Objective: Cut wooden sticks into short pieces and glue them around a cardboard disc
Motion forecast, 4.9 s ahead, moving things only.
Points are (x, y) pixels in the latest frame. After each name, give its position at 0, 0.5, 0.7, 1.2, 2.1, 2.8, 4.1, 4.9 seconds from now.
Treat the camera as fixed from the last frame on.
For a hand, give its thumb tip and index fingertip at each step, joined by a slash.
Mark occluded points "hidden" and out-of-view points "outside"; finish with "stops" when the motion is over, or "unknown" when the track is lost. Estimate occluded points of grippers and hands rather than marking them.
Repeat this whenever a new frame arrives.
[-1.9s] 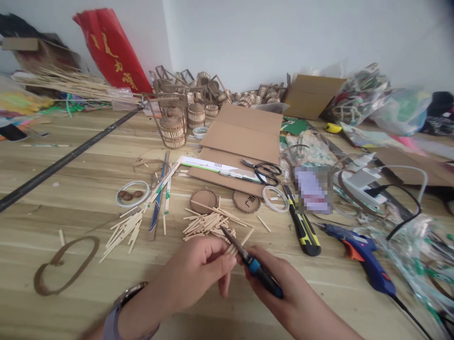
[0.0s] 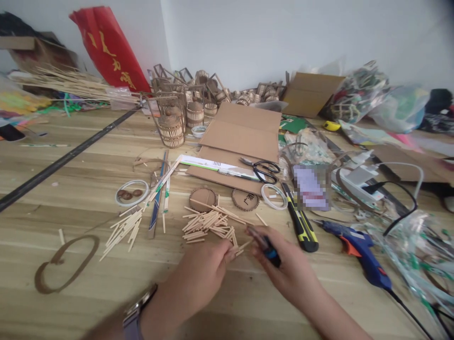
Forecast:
blue-handled needle-nose pliers: (264, 246) (245, 255) (268, 243) (253, 259) (250, 222) (263, 238) (253, 272) (260, 253)
long thin wooden stick: (219, 211) (219, 211) (219, 211) (219, 211) (218, 212) (225, 203) (231, 220) (230, 211)
small bunch of short wooden sticks: (233, 252) (237, 254) (239, 255) (234, 269) hidden (229, 238) (237, 254) (226, 247)
left hand: (233, 251)/(233, 263) (229, 255)/(236, 264) (241, 253)/(239, 270) (252, 253)/(243, 267) (219, 232)/(225, 227) (236, 239)/(235, 256) (245, 247)/(247, 261) (239, 240)/(236, 255)
right hand: (255, 245)/(248, 242) (253, 257)/(247, 256) (253, 246)/(257, 257) (244, 266)/(244, 261) (257, 228)/(250, 220) (243, 238)/(246, 241) (245, 267)/(236, 273) (258, 277)/(249, 269)

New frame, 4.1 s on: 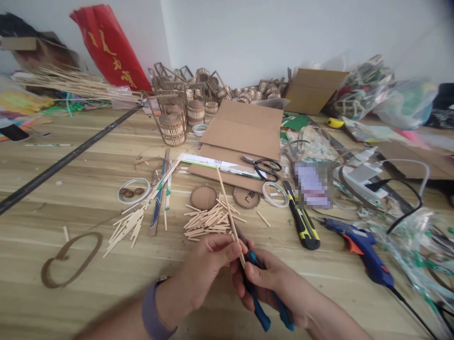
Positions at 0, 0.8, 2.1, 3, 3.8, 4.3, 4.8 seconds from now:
blue-handled needle-nose pliers: (254, 269) (261, 250) (255, 260) (253, 258) (253, 253) (258, 243) (251, 240)
long thin wooden stick: (231, 217) (230, 208) (248, 230) (246, 231) (250, 212) (269, 229) (262, 235)
small bunch of short wooden sticks: (238, 251) (227, 245) (231, 261) (229, 258) (229, 242) (238, 248) hidden
left hand: (246, 244)/(248, 258) (240, 237)/(237, 252) (249, 260)/(240, 280) (244, 251)/(240, 267) (237, 242)/(235, 259) (234, 249)/(236, 261) (230, 249)/(235, 256)
right hand: (245, 263)/(237, 270) (259, 274)/(250, 266) (259, 280)/(251, 282) (255, 283)/(248, 280) (248, 268)/(240, 262) (256, 245)/(247, 237) (249, 243)/(251, 248)

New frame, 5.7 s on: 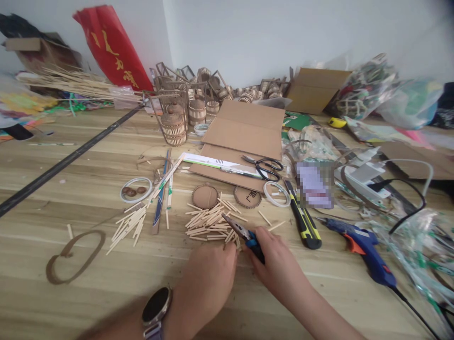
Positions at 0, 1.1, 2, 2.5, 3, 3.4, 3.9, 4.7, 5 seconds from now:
blue-handled needle-nose pliers: (248, 238) (254, 239) (254, 253) (244, 249) (248, 243) (259, 244) (254, 251) stops
long thin wooden stick: (260, 235) (256, 236) (249, 239) (237, 220) (236, 217) (230, 214) (242, 232) (246, 235) (245, 234)
small bunch of short wooden sticks: hidden (239, 250) (233, 241) (232, 253) (229, 250) (221, 237) (231, 247) stops
left hand: (228, 250)/(231, 258) (237, 248)/(234, 263) (252, 249)/(249, 273) (249, 239)/(247, 247) (245, 234)/(246, 245) (232, 227)/(234, 240) (245, 244)/(246, 261) (248, 245)/(241, 267) (246, 244)/(239, 263)
right hand: (249, 245)/(249, 247) (249, 242)/(251, 245) (248, 258)/(236, 234) (237, 258)/(239, 226) (233, 259)/(236, 229) (253, 256)/(247, 254) (249, 263)/(234, 254) (252, 276)/(247, 272) (247, 268)/(243, 267)

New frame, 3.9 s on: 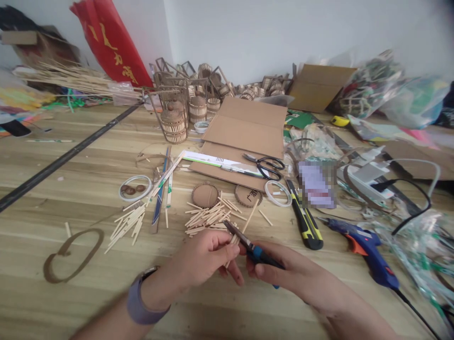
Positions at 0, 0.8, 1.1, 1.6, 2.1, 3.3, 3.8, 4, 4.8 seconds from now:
blue-handled needle-nose pliers: (255, 252) (254, 255) (253, 253) (253, 251) (253, 253) (249, 239) (247, 240) (245, 240) (252, 248)
long thin wooden stick: (243, 232) (247, 236) (246, 235) (246, 234) (246, 234) (252, 240) (251, 242) (252, 242) (241, 247)
left hand: (246, 245)/(246, 261) (249, 246)/(241, 267) (247, 244)/(239, 263) (246, 241)/(242, 258) (245, 241)/(241, 259) (229, 248)/(234, 250) (216, 256)/(225, 261) (214, 255)/(224, 260) (251, 241)/(241, 251)
right hand: (250, 265)/(234, 254) (253, 277)/(248, 272) (247, 269)/(243, 267) (248, 274)/(242, 265) (251, 272)/(245, 267) (249, 244)/(249, 246) (247, 246)/(248, 247) (247, 245)/(247, 246) (249, 252)/(242, 245)

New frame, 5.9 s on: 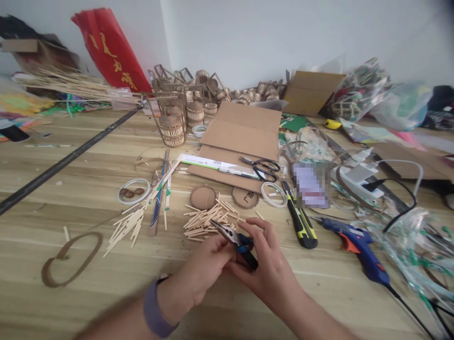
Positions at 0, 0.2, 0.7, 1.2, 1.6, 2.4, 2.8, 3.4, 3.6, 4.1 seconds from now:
blue-handled needle-nose pliers: (240, 244) (241, 243) (261, 246) (255, 251) (254, 252) (253, 254) stops
long thin wooden stick: (233, 243) (234, 238) (227, 227) (237, 240) (241, 241) (241, 243) (243, 242) (240, 240) stops
small bunch of short wooden sticks: (231, 246) (232, 245) (222, 233) (230, 245) (233, 247) (233, 246) (233, 246) (231, 243) stops
left hand: (248, 246)/(249, 251) (247, 240)/(247, 250) (232, 231)/(230, 242) (247, 244)/(246, 259) (249, 248)/(245, 264) (250, 244)/(245, 266) (247, 243)/(244, 264) (243, 240)/(238, 259) (242, 240)/(239, 259) (238, 240)/(237, 260)
right hand: (235, 255)/(236, 224) (228, 260)/(236, 223) (257, 254)/(255, 262) (250, 264)/(241, 265) (249, 266)/(236, 261) (244, 275)/(245, 269) (249, 275)/(246, 270) (242, 268)/(240, 265) stops

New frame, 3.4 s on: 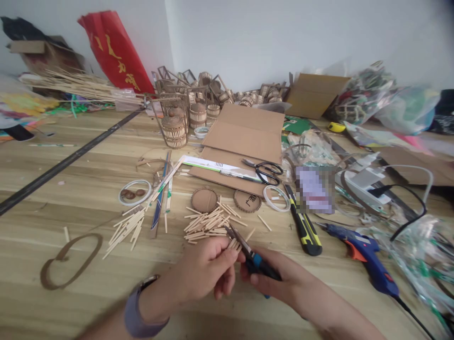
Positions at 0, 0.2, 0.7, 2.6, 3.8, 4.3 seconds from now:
blue-handled needle-nose pliers: (253, 260) (254, 259) (252, 260) (252, 257) (256, 247) (247, 247)
right hand: (244, 275)/(242, 272) (245, 277)/(242, 273) (247, 275)/(244, 274) (247, 273)/(244, 272) (255, 249)/(248, 243) (249, 251)/(250, 255)

